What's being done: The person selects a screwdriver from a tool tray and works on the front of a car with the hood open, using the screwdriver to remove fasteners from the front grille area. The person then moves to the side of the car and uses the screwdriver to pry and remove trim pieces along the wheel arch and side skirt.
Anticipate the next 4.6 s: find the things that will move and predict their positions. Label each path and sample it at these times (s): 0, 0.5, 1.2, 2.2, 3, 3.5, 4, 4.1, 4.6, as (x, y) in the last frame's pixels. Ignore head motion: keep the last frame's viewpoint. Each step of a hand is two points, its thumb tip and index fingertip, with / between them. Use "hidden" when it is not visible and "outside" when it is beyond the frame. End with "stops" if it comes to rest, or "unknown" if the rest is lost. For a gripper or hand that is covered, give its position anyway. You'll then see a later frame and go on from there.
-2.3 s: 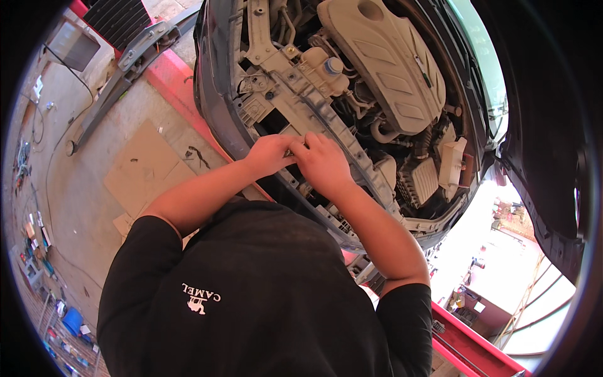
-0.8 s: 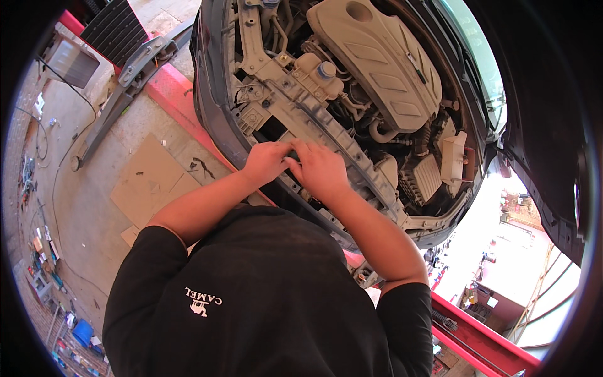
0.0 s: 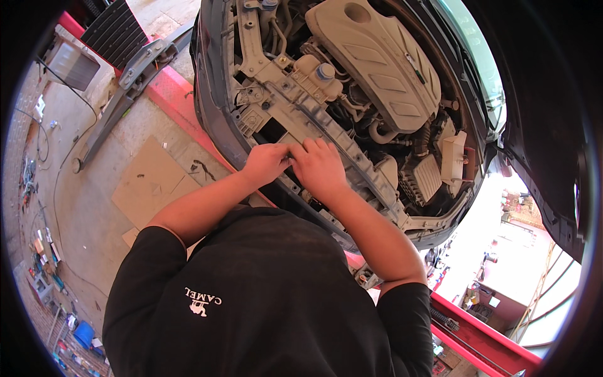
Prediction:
green-handled socket screwdriver: (290, 157) (290, 157) (294, 153) (292, 154) (292, 155) (295, 155) (297, 154) (300, 154) (303, 153)
left hand: (292, 162)/(295, 151) (293, 161)/(293, 151) (291, 160)/(293, 150) (290, 162)/(290, 151) outside/(175, 346) outside/(210, 348) outside/(221, 352) outside/(221, 347) outside/(212, 343)
right hand: (292, 161)/(297, 150) (294, 159)/(301, 151) (294, 160)/(298, 151) (295, 158)/(299, 147) (294, 159)/(299, 152) (296, 162)/(302, 155) (294, 161)/(303, 153) (296, 161)/(305, 152) (295, 158)/(310, 157)

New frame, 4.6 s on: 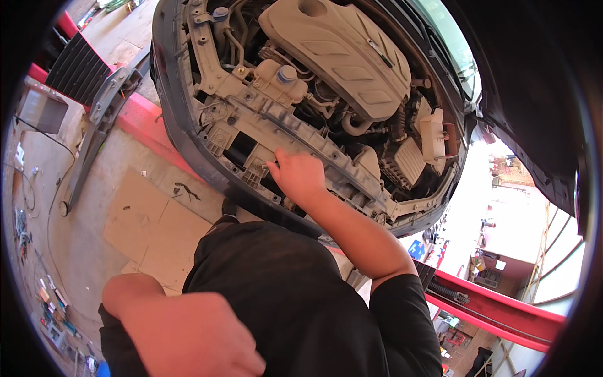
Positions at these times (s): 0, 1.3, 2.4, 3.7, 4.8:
green-handled socket screwdriver: (276, 164) (297, 165) (242, 129) (226, 129) (225, 130)
left hand: outside (256, 169)/(254, 164) (218, 241)/(223, 236) (231, 142)/(225, 127) (228, 139)/(228, 128)
right hand: (269, 171)/(283, 167) (298, 169)/(302, 161) (237, 127)/(250, 127) (226, 135)/(232, 125) (227, 138)/(228, 130)

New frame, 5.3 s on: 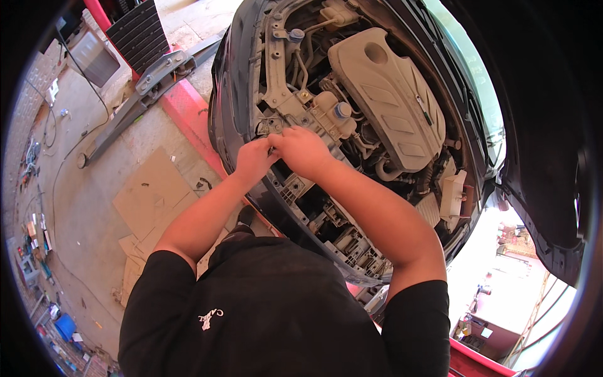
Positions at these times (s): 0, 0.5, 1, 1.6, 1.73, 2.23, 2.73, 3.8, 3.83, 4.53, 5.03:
green-handled socket screwdriver: (273, 148) (272, 144) (270, 141) (265, 145) (266, 136) (275, 134) (271, 140) (272, 145) stops
left hand: (279, 154)/(278, 146) (276, 154)/(275, 147) (271, 150)/(268, 144) (272, 148)/(268, 142) (269, 147)/(264, 140) (279, 146)/(270, 137) (280, 146)/(276, 135) (277, 151)/(275, 137) (278, 152)/(276, 138) (276, 154)/(276, 142) (277, 154)/(275, 146)
right hand: (274, 152)/(277, 140) (276, 152)/(277, 142) (273, 149)/(278, 145) (277, 148)/(274, 142) (274, 146)/(275, 140) (281, 148)/(285, 141) (280, 150)/(280, 143) (283, 157)/(281, 151) (282, 156)/(281, 150) (283, 161)/(281, 155) (275, 158)/(273, 148)

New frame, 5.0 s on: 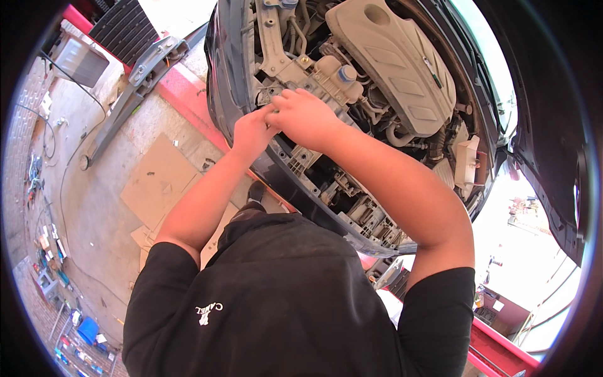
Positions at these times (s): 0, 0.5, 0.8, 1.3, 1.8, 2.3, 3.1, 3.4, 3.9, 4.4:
left hand: (280, 124)/(277, 116) (279, 129)/(278, 114) (268, 125)/(268, 112) (268, 124)/(268, 120) (281, 132)/(276, 121) stops
right hand: (278, 128)/(275, 118) (285, 129)/(280, 119) (285, 126)/(277, 118) (282, 129)/(279, 122) (281, 131)/(271, 119) (286, 130)/(282, 120) (286, 132)/(287, 123) (276, 131)/(285, 119) (287, 125)/(288, 117) (286, 132)/(284, 120)

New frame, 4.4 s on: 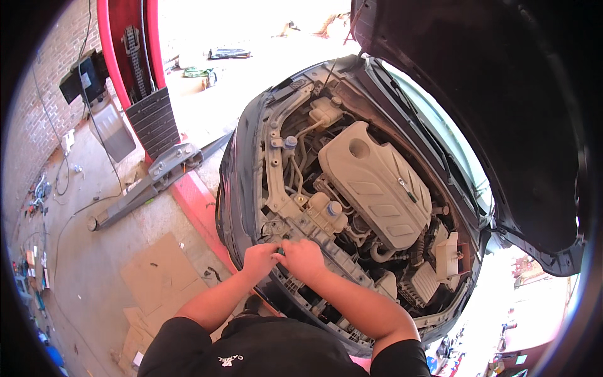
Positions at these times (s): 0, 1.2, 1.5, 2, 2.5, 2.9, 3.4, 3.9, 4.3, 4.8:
green-handled socket screwdriver: (281, 252) (277, 251) (278, 250) (276, 249) (276, 247) (272, 246) (268, 236) (317, 276) (338, 324) (374, 347)
left hand: (278, 257)/(281, 247) (278, 256)/(279, 247) (280, 256)/(279, 246) (278, 256)/(277, 247) (279, 254)/(278, 244) (267, 254)/(267, 244) (268, 247)/(266, 246) (281, 284)/(279, 277) (301, 318)/(301, 311) (388, 289)/(386, 295)
right hand: (284, 260)/(283, 250) (285, 258)/(283, 251) (288, 259)/(282, 251) (286, 255)/(284, 247) (285, 253)/(278, 245) (286, 253)/(278, 245) (276, 248)/(273, 237) (331, 276)/(338, 265) (356, 321)/(357, 319) (387, 346)/(386, 344)

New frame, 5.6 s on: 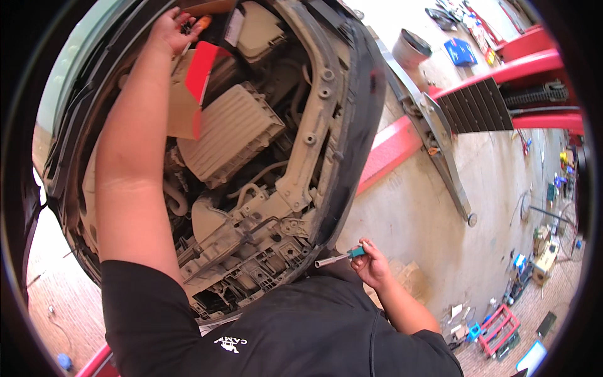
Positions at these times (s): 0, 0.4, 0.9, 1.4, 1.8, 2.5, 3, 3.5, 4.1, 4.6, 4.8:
green-handled socket screwdriver: (347, 254) (344, 255) (308, 268) (248, 320) (242, 339) (242, 338) (239, 338) (246, 343) (232, 318) (336, 280) (401, 267)
left hand: (174, 12)/(185, 16) (158, 46)/(158, 33) (241, 312)/(248, 306) (253, 328)/(247, 326) (245, 346)/(242, 346) (248, 346)/(247, 345) (245, 346)/(244, 345) (253, 350)/(253, 349) (236, 328)/(235, 328) (332, 296)/(326, 296) (396, 280)/(386, 279)
right hand: (366, 243)/(362, 241) (363, 238)/(357, 236) (317, 243)/(315, 241) (243, 302)/(244, 296) (257, 303)/(253, 290) (257, 302)/(250, 291) (225, 311)/(217, 295) (227, 311)/(225, 293) (303, 293)/(303, 284) (405, 297)/(404, 297) (427, 273)/(426, 271)

